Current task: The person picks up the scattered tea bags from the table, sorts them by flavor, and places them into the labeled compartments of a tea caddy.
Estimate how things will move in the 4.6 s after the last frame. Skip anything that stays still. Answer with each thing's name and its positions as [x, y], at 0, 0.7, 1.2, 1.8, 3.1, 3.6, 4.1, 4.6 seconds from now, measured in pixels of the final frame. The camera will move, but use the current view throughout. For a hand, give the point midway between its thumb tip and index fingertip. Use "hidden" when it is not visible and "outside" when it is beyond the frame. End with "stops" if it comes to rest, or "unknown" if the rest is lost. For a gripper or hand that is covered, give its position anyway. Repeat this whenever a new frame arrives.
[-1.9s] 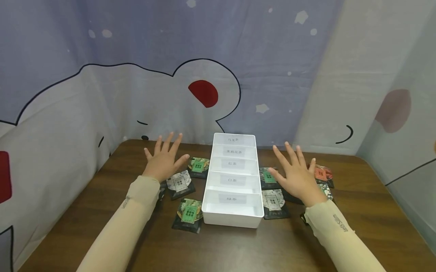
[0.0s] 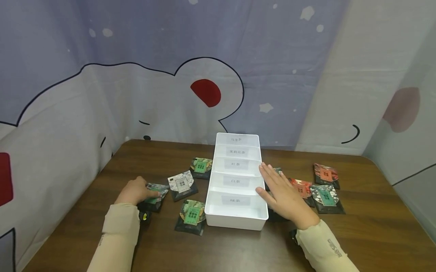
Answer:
dark gray tea bag with green label: [155, 196] [151, 194] [153, 188] [160, 176] [201, 173] [220, 182] [231, 193] [233, 200]
left hand: [150, 188] [145, 182] [145, 174] [151, 163] [188, 163] [206, 173] [219, 182] [224, 189]

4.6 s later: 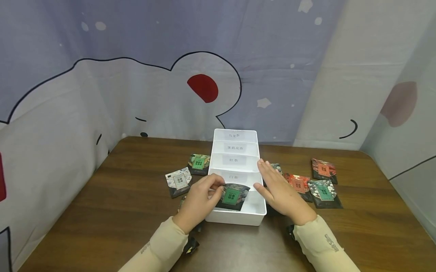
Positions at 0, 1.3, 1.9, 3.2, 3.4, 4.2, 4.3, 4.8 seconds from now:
white and gray tea bag: [179, 182] [179, 182] [179, 182] [181, 179] [182, 178] [182, 174] [182, 172] [186, 165]
left hand: [222, 186] [187, 164] [168, 168] [172, 173] [172, 171] [171, 165] [171, 164] [174, 157]

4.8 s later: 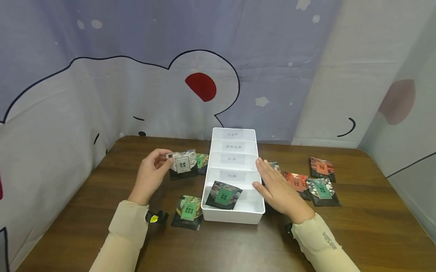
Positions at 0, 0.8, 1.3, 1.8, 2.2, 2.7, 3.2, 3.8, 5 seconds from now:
white and gray tea bag: [183, 164] [206, 158] [220, 163] [223, 178] stops
green and yellow tea bag: [188, 212] [188, 212] [188, 212] [188, 212] [188, 212] [188, 212] [188, 212] [189, 211] [191, 186]
left hand: [171, 156] [192, 150] [209, 154] [210, 161] [204, 162] [195, 173] [190, 184] [189, 200] [187, 175]

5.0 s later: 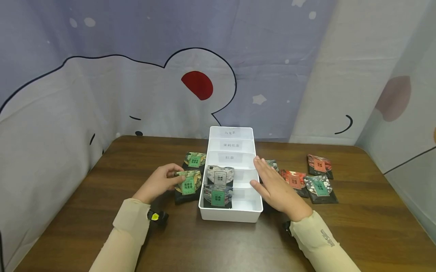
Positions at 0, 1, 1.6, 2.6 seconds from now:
green and yellow tea bag: [188, 186] [186, 170] [189, 153] [213, 121]
left hand: [184, 174] [177, 160] [179, 143] [203, 116]

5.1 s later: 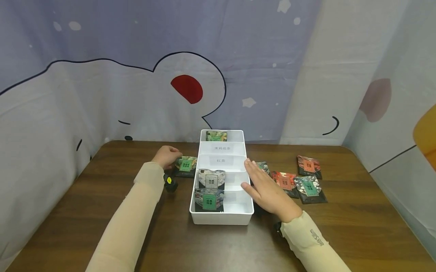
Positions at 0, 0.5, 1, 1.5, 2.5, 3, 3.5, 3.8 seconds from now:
green and yellow tea bag: [187, 166] [188, 167] [189, 164] [189, 164] [183, 149] [184, 138] [191, 126] [199, 123]
left hand: [178, 153] [179, 154] [180, 154] [182, 157] [172, 144] [173, 133] [179, 124] [187, 122]

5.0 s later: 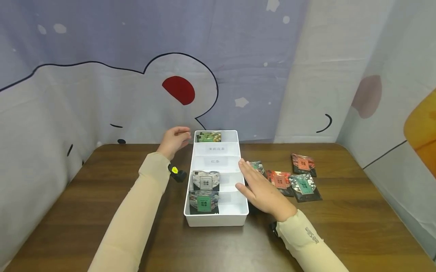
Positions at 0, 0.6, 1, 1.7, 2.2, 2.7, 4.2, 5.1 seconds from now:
white and gray tea bag: hidden hidden hidden [258, 199] [258, 199] [259, 198] [257, 195] [259, 171]
left hand: [188, 132] [185, 141] [189, 156] [193, 175] [193, 177] unknown
right hand: [235, 172] [235, 172] [235, 172] [242, 168] [258, 172] [263, 186] [261, 184] [268, 163]

